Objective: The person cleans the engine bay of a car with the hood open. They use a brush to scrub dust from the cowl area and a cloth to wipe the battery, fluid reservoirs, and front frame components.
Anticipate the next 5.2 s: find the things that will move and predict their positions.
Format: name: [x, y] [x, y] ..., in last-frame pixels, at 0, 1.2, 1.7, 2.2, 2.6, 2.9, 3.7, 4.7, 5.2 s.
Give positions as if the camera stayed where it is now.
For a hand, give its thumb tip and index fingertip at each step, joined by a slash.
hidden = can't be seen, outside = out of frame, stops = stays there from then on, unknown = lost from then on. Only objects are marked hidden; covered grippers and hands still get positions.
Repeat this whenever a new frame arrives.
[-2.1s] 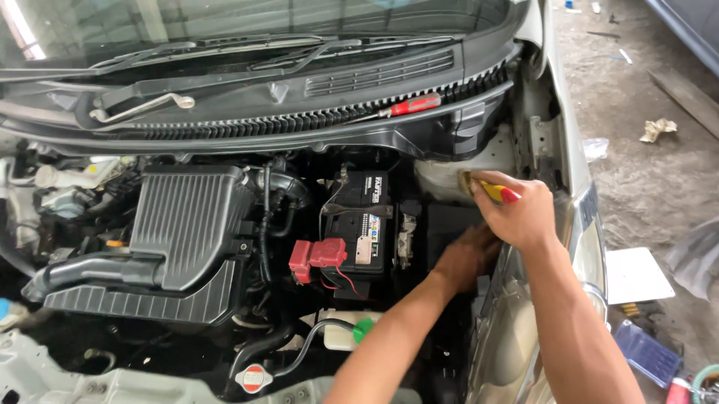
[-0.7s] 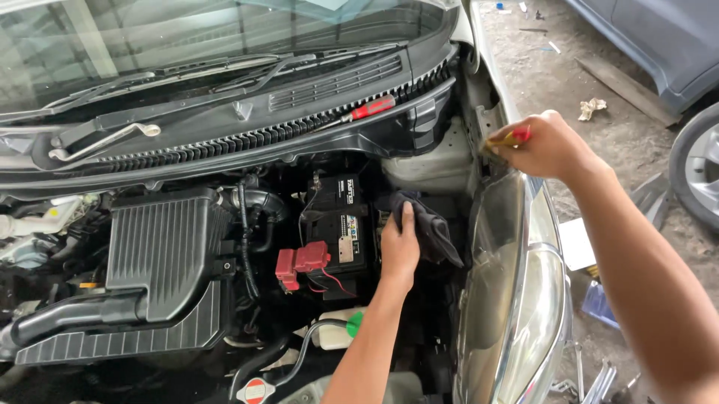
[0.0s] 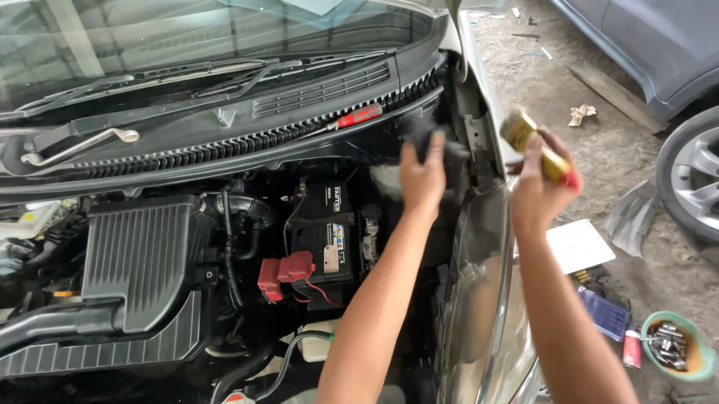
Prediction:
yellow paintbrush with red handle tip: [541, 153] [536, 159] [529, 160] [513, 173] [504, 176] [431, 221] [378, 376] [375, 353] [385, 334]
dark blue cloth: [433, 144] [482, 138] [484, 118] [459, 151] [436, 176] [375, 264] [331, 309] stops
left hand: [443, 128]/[419, 133] [480, 170]/[464, 172] [484, 150]/[465, 127] [480, 167]/[466, 188] [454, 194]/[435, 215] [383, 288]/[374, 268] [324, 339]/[312, 311] stops
right hand: [534, 140]/[539, 131] [532, 145]/[539, 138] [528, 148]/[532, 142] [517, 161]/[517, 163] [506, 166]/[507, 169] [420, 226]/[419, 218] [379, 392]/[382, 371] [370, 374]/[387, 354] [375, 356]/[391, 340]

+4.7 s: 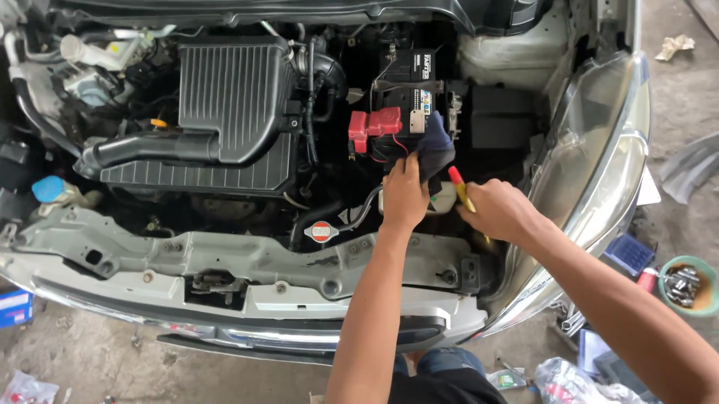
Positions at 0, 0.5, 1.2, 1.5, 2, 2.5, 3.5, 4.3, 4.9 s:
yellow paintbrush with red handle tip: [466, 199] [484, 179] [490, 143] [500, 124] [485, 132] [483, 145] [503, 127] [589, 109] [582, 106]
dark blue cloth: [434, 151] [433, 150] [433, 151] [435, 145] [433, 145] [434, 147] [433, 147] [502, 192] [505, 181]
left hand: [422, 179]/[415, 153] [421, 179]/[414, 154] [422, 178]/[416, 154] [423, 173]/[418, 149] [422, 172]/[417, 148] [421, 173]/[417, 150] [423, 177]/[414, 150] [512, 199]/[505, 194] [518, 196]/[516, 194]
right hand: [460, 214]/[475, 202] [472, 195]/[486, 187] [489, 156]/[498, 144] [494, 139]/[508, 129] [484, 144]/[489, 137] [476, 161]/[485, 154] [502, 133]/[501, 117] [572, 112]/[575, 99] [570, 112]/[573, 102]

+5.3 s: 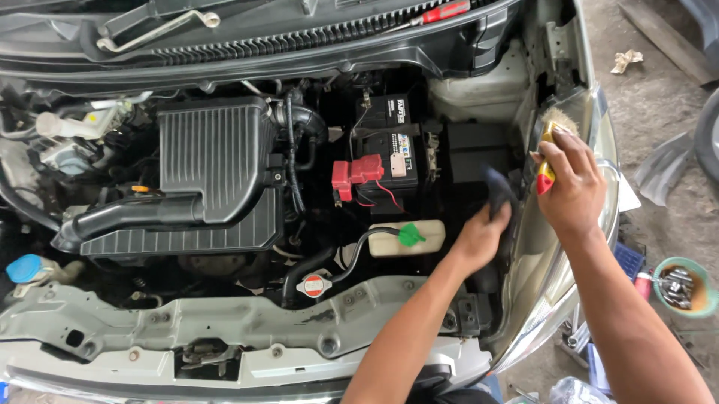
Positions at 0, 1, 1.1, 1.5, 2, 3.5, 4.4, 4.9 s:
yellow paintbrush with red handle tip: [548, 151] [547, 152] [549, 153] [546, 152] [527, 162] [460, 213] [394, 282] [368, 281]
dark blue cloth: [500, 193] [502, 175] [503, 177] [485, 238] [474, 237] [329, 265] [330, 254] [316, 259]
left hand: [507, 203]/[510, 205] [512, 184]/[511, 193] [511, 183]/[511, 195] [489, 261]/[487, 261] [482, 262]/[470, 266] [322, 264]/[332, 265] [332, 266]/[326, 256] [319, 268]/[322, 255]
right hand: [539, 152]/[541, 146] [538, 153]/[541, 144] [537, 152]/[542, 145] [536, 151]/[537, 145] [513, 159]/[519, 154] [448, 221]/[448, 203] [389, 289]/[375, 277] [367, 287]/[354, 276]

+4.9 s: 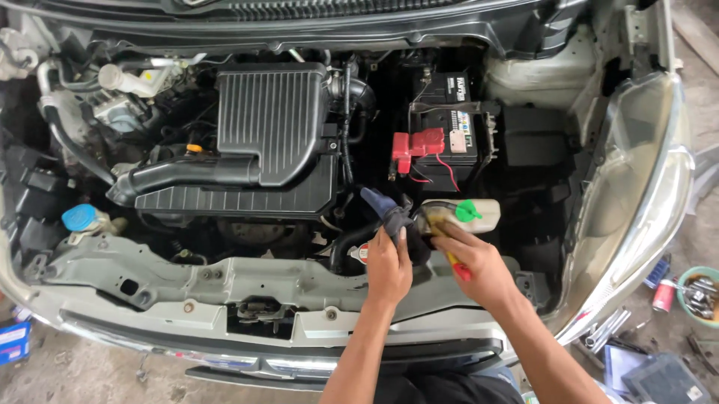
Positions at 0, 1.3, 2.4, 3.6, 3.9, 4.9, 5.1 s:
yellow paintbrush with red handle tip: [448, 247] [450, 247] [533, 222] [438, 195] [453, 178] [578, 208] [573, 219]
dark blue cloth: [395, 222] [400, 224] [398, 222] [395, 220] [392, 221] [454, 212] [453, 215]
left hand: [399, 231]/[400, 219] [401, 230]/[401, 217] [403, 231]/[402, 224] [399, 231]/[400, 223] [397, 230]/[397, 220] [446, 230]/[451, 223] [444, 237]/[444, 219]
right hand: [446, 253]/[433, 241] [455, 252]/[446, 243] [524, 212]/[526, 215] [431, 203]/[429, 194] [447, 194]/[448, 188] [573, 203]/[575, 200] [568, 213]/[570, 210]

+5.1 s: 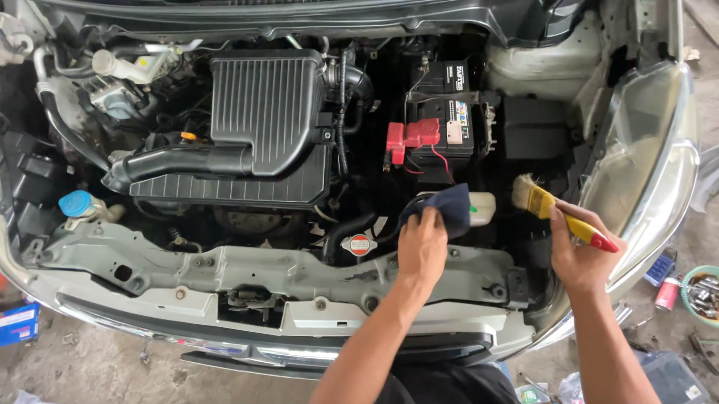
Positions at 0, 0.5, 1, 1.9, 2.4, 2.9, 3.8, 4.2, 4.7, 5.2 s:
yellow paintbrush with red handle tip: [562, 213] [562, 211] [565, 212] [564, 210] [560, 209] [554, 208] [563, 223] [575, 288] [575, 318] [564, 330]
dark blue cloth: [443, 208] hidden hidden [466, 216] [455, 210] [438, 211] [447, 250] [431, 287] stops
left hand: [433, 230]/[434, 212] [493, 199]/[496, 204] [499, 231]/[505, 225] [453, 233]/[462, 234] [451, 229]/[451, 217] [441, 228]/[435, 216] [451, 262]/[439, 250] [435, 295]/[428, 283] [428, 289]/[420, 275] [431, 292]/[422, 282]
right hand: [557, 207]/[560, 204] [558, 206]/[561, 201] [560, 205]/[563, 201] [560, 203]/[564, 198] [557, 202]/[559, 198] [551, 200]/[554, 196] [555, 220]/[560, 213] [560, 281]/[580, 299] [561, 314]/[567, 315] [548, 333]/[544, 323]

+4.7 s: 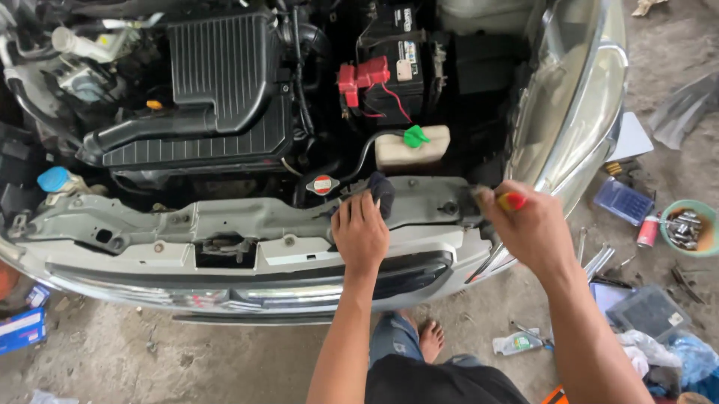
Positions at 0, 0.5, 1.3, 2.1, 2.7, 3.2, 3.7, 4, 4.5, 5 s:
yellow paintbrush with red handle tip: [500, 200] [491, 212] [492, 212] [509, 234] [492, 255] [490, 233] [490, 268] [506, 256] [569, 242] [576, 248]
dark blue cloth: [379, 194] [380, 199] [384, 210] [394, 217] [394, 215] [395, 216] [394, 217] [393, 212] [487, 207] [486, 212]
left hand: [375, 201]/[368, 191] [378, 203]/[370, 197] [382, 212]/[372, 204] [394, 224]/[386, 212] [392, 221]/[386, 209] [394, 223]/[386, 210] [395, 224]/[385, 212] [391, 218]/[382, 206] [488, 218]/[484, 207] [481, 242]/[489, 214]
right hand: [487, 198]/[494, 200] [477, 218]/[474, 210] [479, 216]/[473, 208] [487, 239]/[485, 230] [482, 259]/[476, 253] [479, 238]/[475, 229] [475, 264]/[476, 260] [497, 252]/[496, 247] [561, 228]/[559, 225] [569, 233]/[566, 232]

